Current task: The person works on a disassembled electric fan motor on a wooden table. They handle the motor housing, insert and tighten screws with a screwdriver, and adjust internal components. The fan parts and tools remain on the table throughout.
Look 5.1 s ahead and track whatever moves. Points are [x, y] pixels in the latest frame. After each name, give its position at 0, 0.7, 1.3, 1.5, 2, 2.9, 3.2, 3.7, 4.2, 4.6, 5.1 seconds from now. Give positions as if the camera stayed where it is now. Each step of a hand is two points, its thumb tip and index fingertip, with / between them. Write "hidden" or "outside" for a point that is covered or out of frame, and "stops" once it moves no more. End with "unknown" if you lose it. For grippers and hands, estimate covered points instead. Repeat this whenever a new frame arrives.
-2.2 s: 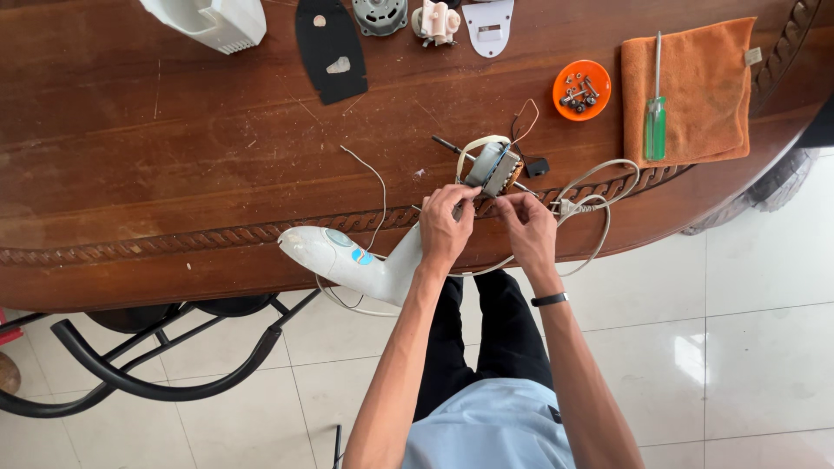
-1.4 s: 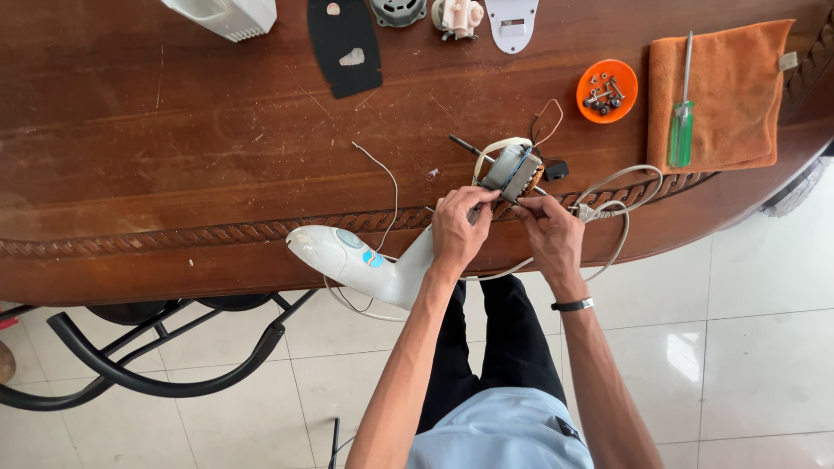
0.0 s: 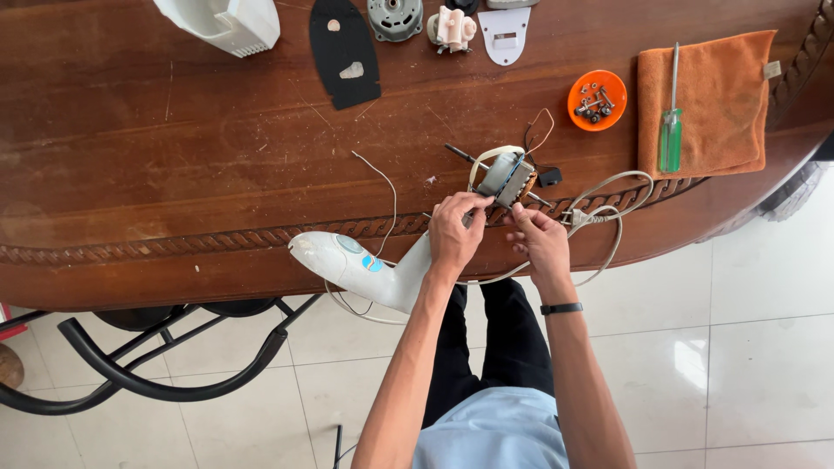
right hand: [519, 207]/[513, 216] [518, 199]/[505, 217] [501, 206]/[514, 211] [504, 209]/[513, 212] [509, 208]/[516, 209] stops

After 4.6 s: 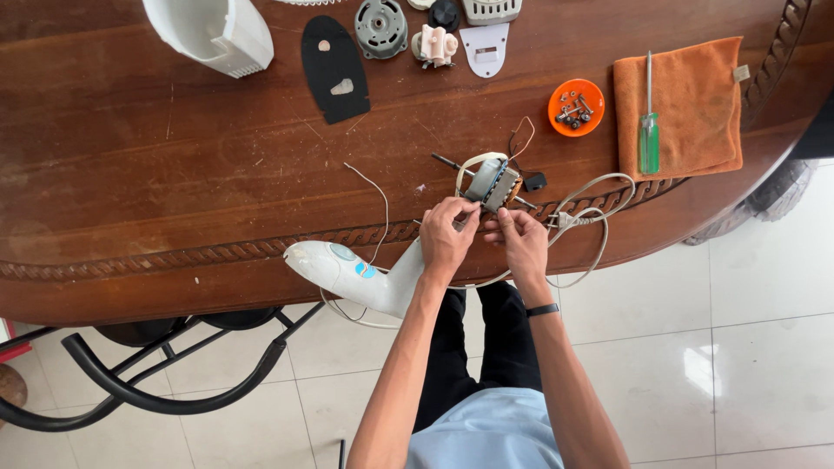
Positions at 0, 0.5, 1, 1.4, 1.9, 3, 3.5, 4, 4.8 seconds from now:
grey metal fan motor: [494, 185] [496, 185] [495, 181] [493, 176] [493, 166] [487, 168] [492, 172] stops
left hand: [479, 212]/[475, 211] [480, 211]/[475, 209] [480, 209]/[473, 208] [481, 205]/[473, 203] [479, 202]/[470, 200] [476, 205]/[467, 205] [477, 211]/[473, 211] [507, 224]/[472, 217] [499, 213]/[475, 211]
right hand: [504, 209]/[494, 217] [502, 209]/[501, 217] [498, 217]/[502, 213] [505, 214]/[504, 206] [499, 212]/[503, 204] [490, 214]/[510, 167] [488, 217]/[515, 173] [489, 214]/[515, 172] [496, 211]/[523, 170]

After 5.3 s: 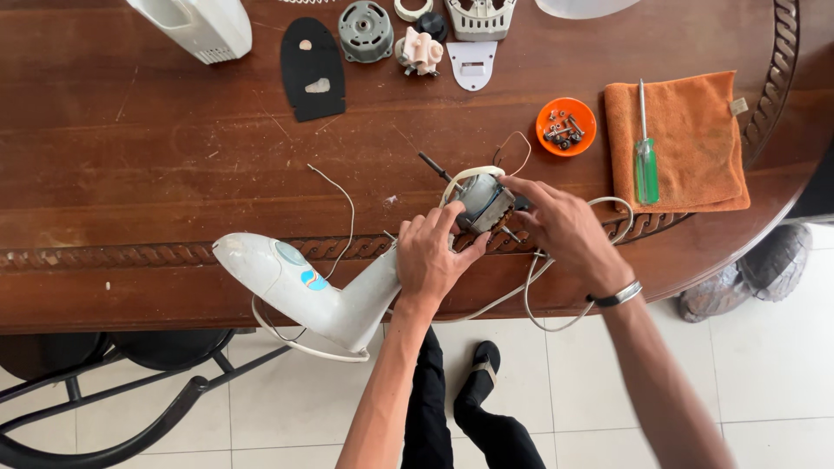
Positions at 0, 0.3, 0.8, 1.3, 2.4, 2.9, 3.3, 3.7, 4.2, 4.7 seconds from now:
grey metal fan motor: [485, 203] [484, 203] [479, 203] [480, 207] [480, 211] [469, 228] stops
small metal screw: hidden hidden hidden hidden hidden hidden hidden [580, 151] [552, 180] [483, 227]
left hand: [488, 235]/[462, 213] [489, 234]/[460, 212] [484, 230]/[473, 193] [483, 231]/[476, 196] [499, 196]/[499, 180] [545, 162]/[548, 153] [545, 161]/[547, 154] [541, 167]/[543, 158] [550, 173]/[543, 173] [482, 235]/[480, 235]
right hand: [512, 220]/[505, 179] [535, 198]/[503, 176] [519, 183]/[497, 168] [509, 198]/[499, 176] [567, 146]/[571, 140] [559, 157]/[567, 151] [559, 156]/[570, 150] [585, 153]/[590, 149] [556, 191]/[560, 188] [488, 236]/[489, 219]

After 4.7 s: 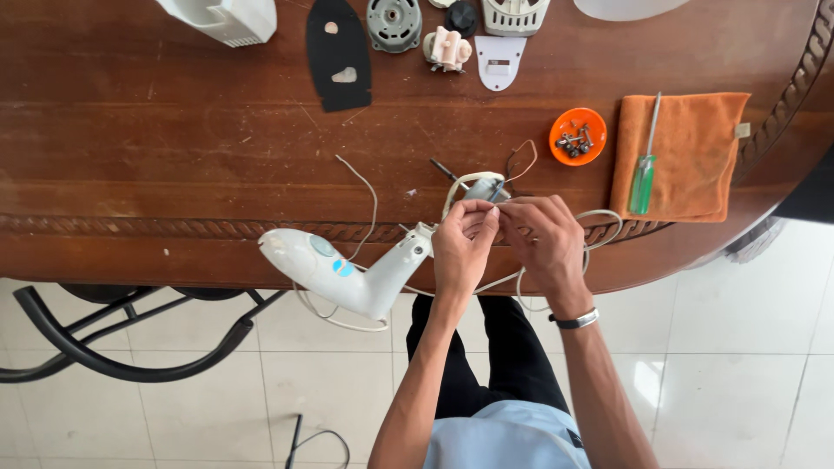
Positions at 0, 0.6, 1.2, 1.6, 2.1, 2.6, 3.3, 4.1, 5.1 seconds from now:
grey metal fan motor: [486, 193] [486, 193] [490, 212] [493, 202] [491, 200] [493, 206] [491, 204] [488, 198] [484, 197]
left hand: [496, 212]/[493, 208] [458, 223]/[457, 219] [489, 209]/[485, 201] [490, 195]/[484, 188] [488, 190]/[481, 186] [499, 191]/[492, 185] [478, 182]/[475, 181] stops
right hand: [501, 217]/[504, 205] [498, 217]/[503, 213] [504, 206]/[496, 192] [506, 192]/[496, 179] [501, 194]/[497, 179] [512, 208]/[504, 192] [512, 224]/[495, 188] [509, 209]/[496, 187] [619, 197]/[654, 189]

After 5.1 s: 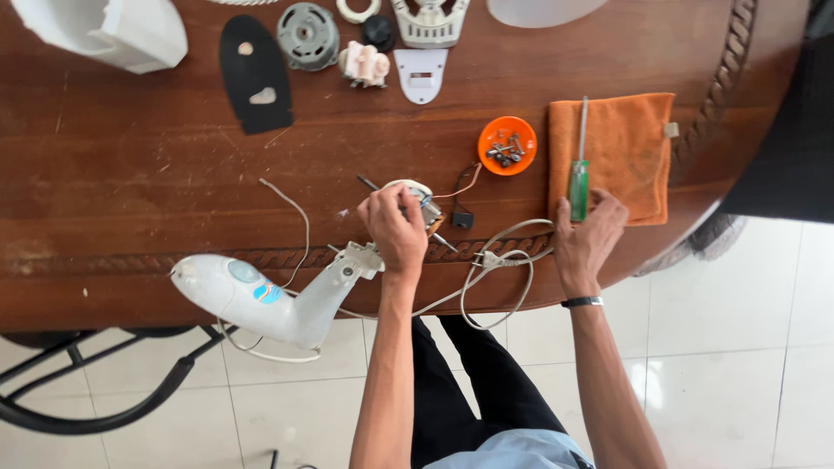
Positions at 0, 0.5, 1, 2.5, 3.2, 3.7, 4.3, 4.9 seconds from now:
green-handled screwdriver: [580, 167] [570, 188] [498, 274] [502, 254] [502, 250] [497, 262] [505, 246] [502, 247]
right hand: [562, 200]/[595, 191] [569, 223]/[570, 220] [505, 294]/[514, 276] [522, 267]/[525, 266] [541, 257]/[542, 254] [519, 280]/[536, 264] [544, 260]/[541, 263] [547, 254]/[537, 268]

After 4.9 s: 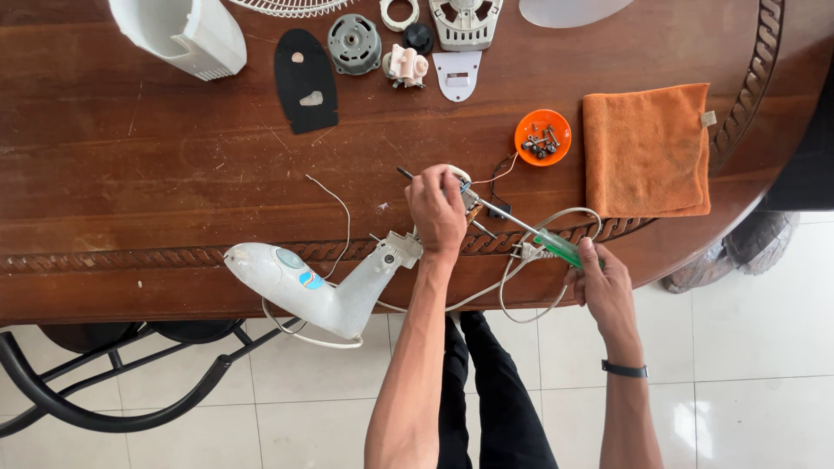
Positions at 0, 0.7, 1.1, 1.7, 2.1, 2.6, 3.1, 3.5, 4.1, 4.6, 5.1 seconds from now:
right hand: [585, 242]/[575, 259] [579, 251]/[581, 254] [578, 249]/[575, 255] [583, 244]/[570, 255] [586, 238]/[574, 254] [589, 232]/[584, 246] [596, 238]/[590, 243] [578, 244]/[581, 246] [585, 236]/[573, 251] [584, 237]/[571, 248] [580, 235]/[582, 238]

